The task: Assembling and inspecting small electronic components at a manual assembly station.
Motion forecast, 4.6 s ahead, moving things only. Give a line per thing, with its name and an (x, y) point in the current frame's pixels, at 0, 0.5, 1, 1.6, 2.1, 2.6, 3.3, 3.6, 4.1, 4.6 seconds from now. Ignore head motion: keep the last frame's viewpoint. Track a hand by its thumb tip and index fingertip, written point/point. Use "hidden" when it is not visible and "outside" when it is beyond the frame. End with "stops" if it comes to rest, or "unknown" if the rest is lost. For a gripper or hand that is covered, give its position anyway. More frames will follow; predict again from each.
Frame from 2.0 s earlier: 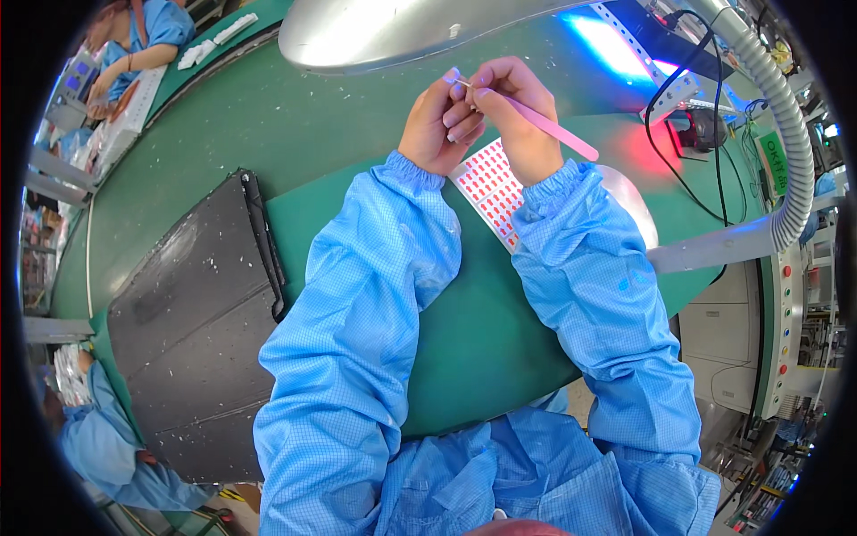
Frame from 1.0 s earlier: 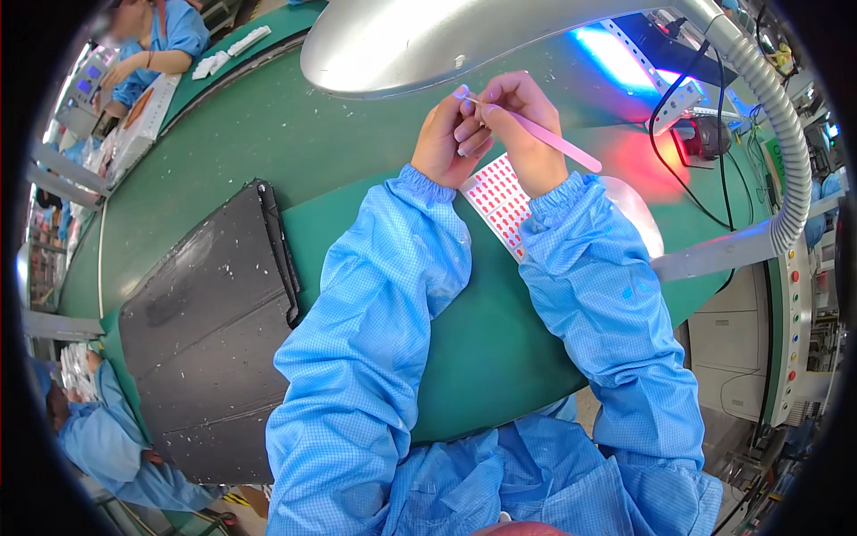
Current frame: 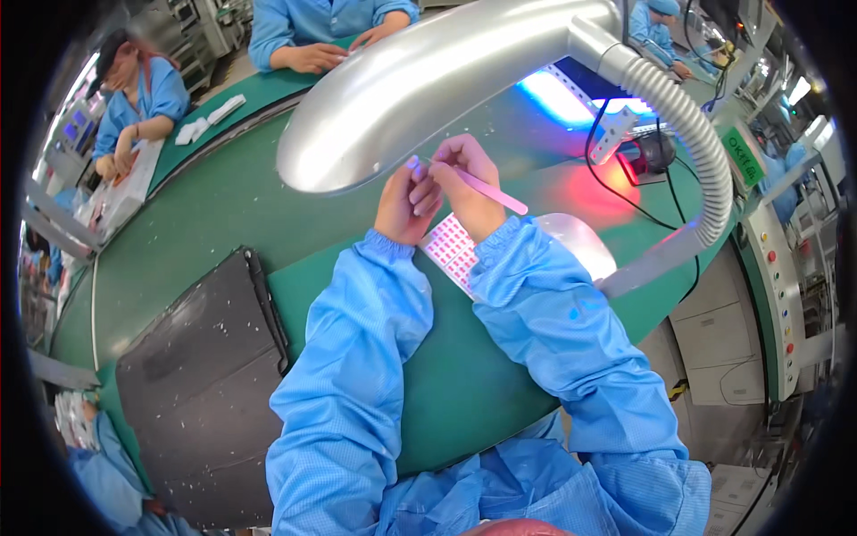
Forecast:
pink tweezers: (478, 185) (503, 172) (477, 166) (482, 169) stops
left hand: (410, 158)/(414, 181) (408, 166)/(412, 184) (421, 150)/(438, 167) (434, 151)/(448, 167) (437, 152)/(454, 165) (440, 152)/(457, 165) unknown
right hand: (440, 172)/(443, 162) (468, 154)/(469, 147) (447, 155)/(437, 154) (444, 162)/(440, 157) (445, 166)/(441, 160) (446, 165)/(443, 161) (445, 165)/(441, 161) (453, 156)/(448, 160) (448, 166)/(442, 160) (451, 169)/(449, 165)

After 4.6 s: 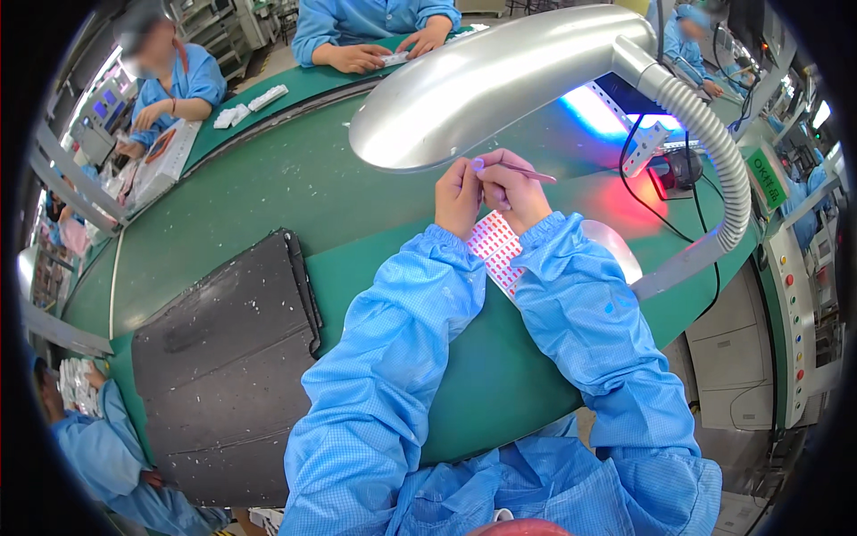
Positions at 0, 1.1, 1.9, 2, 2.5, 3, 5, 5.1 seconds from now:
pink tweezers: (517, 170) (536, 166) (536, 163) (531, 162) (518, 183) stops
left hand: (476, 160)/(483, 181) (463, 171)/(474, 169) (456, 168)/(458, 185) (462, 170)/(462, 190) (452, 183)/(443, 209) stops
right hand: (484, 171)/(482, 168) (513, 160)/(505, 156) (509, 145)/(503, 135) (507, 147)/(499, 140) (485, 177)/(478, 180) (480, 182)/(474, 186) (484, 175)/(479, 183) (487, 174)/(480, 182)

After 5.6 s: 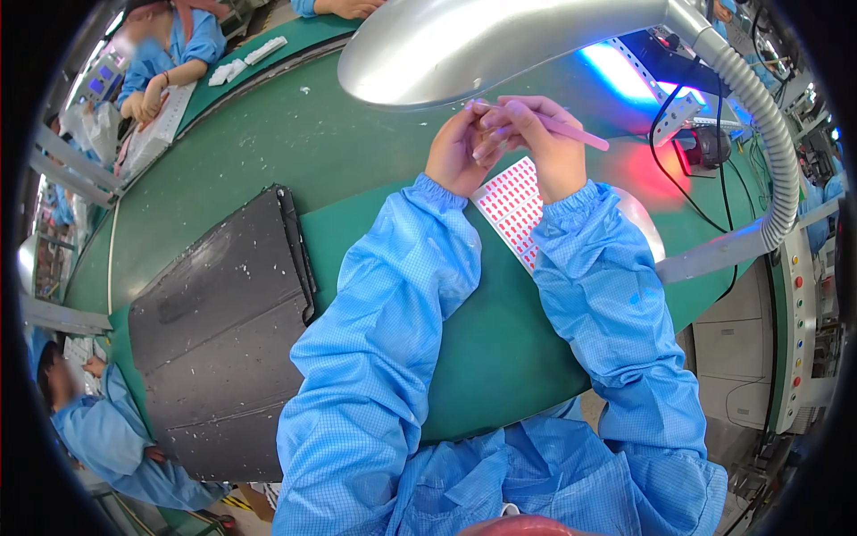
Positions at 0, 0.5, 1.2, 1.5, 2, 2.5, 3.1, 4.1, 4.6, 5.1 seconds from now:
left hand: (467, 105)/(480, 115) (480, 107)/(484, 122) (467, 103)/(480, 118) (467, 102)/(479, 119) (468, 103)/(489, 119) (467, 102)/(484, 119) (446, 116)/(455, 123) (460, 116)/(465, 128) stops
right hand: (516, 105)/(503, 109) (523, 105)/(516, 108) (503, 106)/(494, 106) (503, 106)/(494, 107) (501, 108)/(491, 111) (512, 104)/(500, 109) (514, 118)/(510, 105) (508, 115)/(504, 99) (509, 116)/(508, 101) (510, 115)/(515, 97)

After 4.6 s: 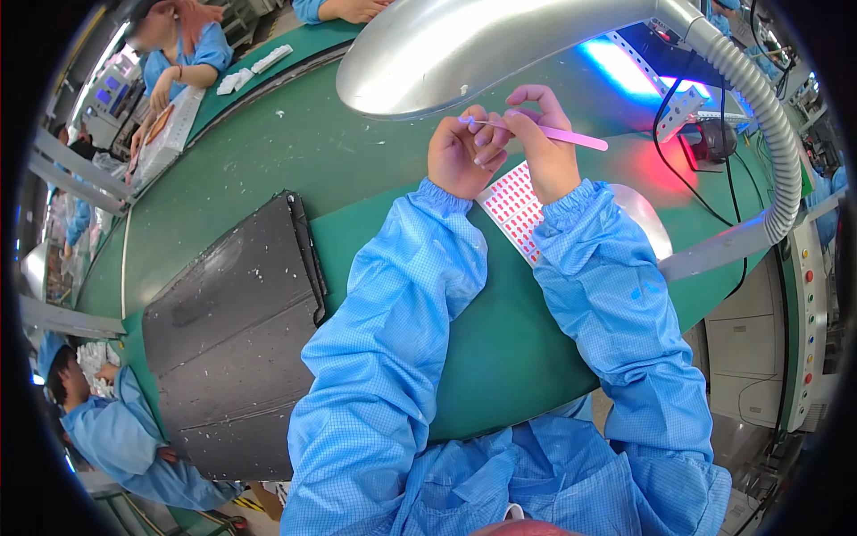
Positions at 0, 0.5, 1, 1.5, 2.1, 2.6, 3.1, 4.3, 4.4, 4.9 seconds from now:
pink tweezers: (541, 130) (543, 130) (541, 132) (547, 126) (537, 141) stops
left hand: (466, 117)/(470, 130) (467, 117)/(471, 130) (467, 118)/(470, 131) (474, 113)/(475, 139) (475, 102)/(484, 129) stops

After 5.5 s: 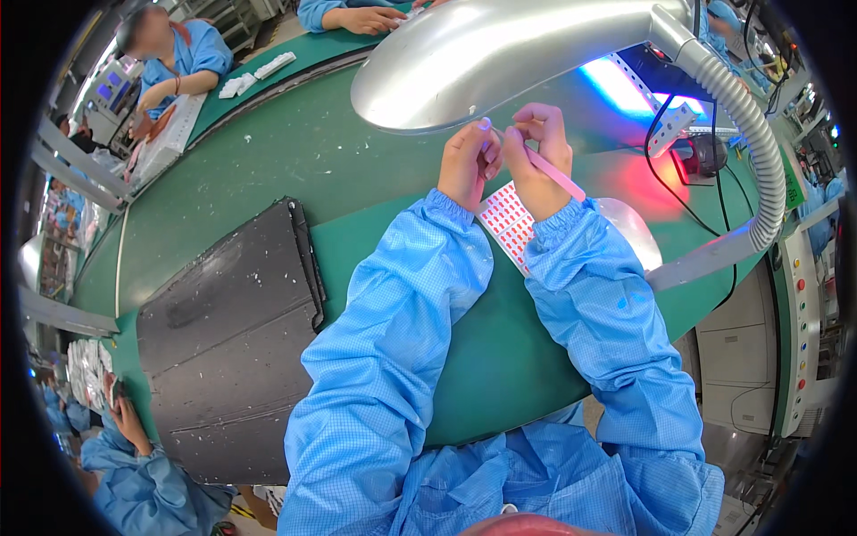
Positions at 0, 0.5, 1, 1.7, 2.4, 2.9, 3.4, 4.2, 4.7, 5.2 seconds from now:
left hand: (481, 121)/(488, 146) (484, 121)/(490, 145) (485, 121)/(492, 144) (495, 128)/(498, 148) (492, 138)/(490, 157) (492, 138)/(494, 158) (495, 139)/(488, 160) (503, 142)/(491, 163) stops
right hand: (512, 134)/(521, 116) (514, 136)/(522, 117) (517, 136)/(525, 118) (520, 125)/(527, 110) (503, 149)/(501, 140) (503, 149)/(499, 142) (504, 150)/(500, 143) (508, 146)/(506, 142) stops

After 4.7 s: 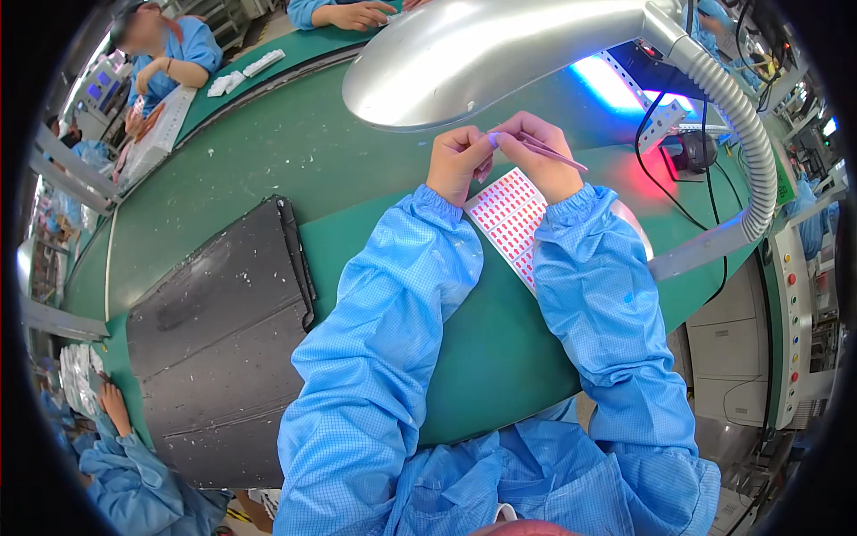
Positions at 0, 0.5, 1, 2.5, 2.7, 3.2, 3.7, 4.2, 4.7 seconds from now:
pink tweezers: (540, 149) (534, 146) (535, 146) (528, 146) (537, 144) (528, 144) (538, 135) (550, 134) (542, 117)
right hand: (500, 140)/(496, 137) (499, 137)/(493, 133) (500, 133)/(490, 129) (498, 128)/(487, 125) (503, 126)/(494, 123) (507, 118)/(496, 112) (509, 129)/(503, 127) (532, 123)/(513, 125) (581, 95)/(513, 86)

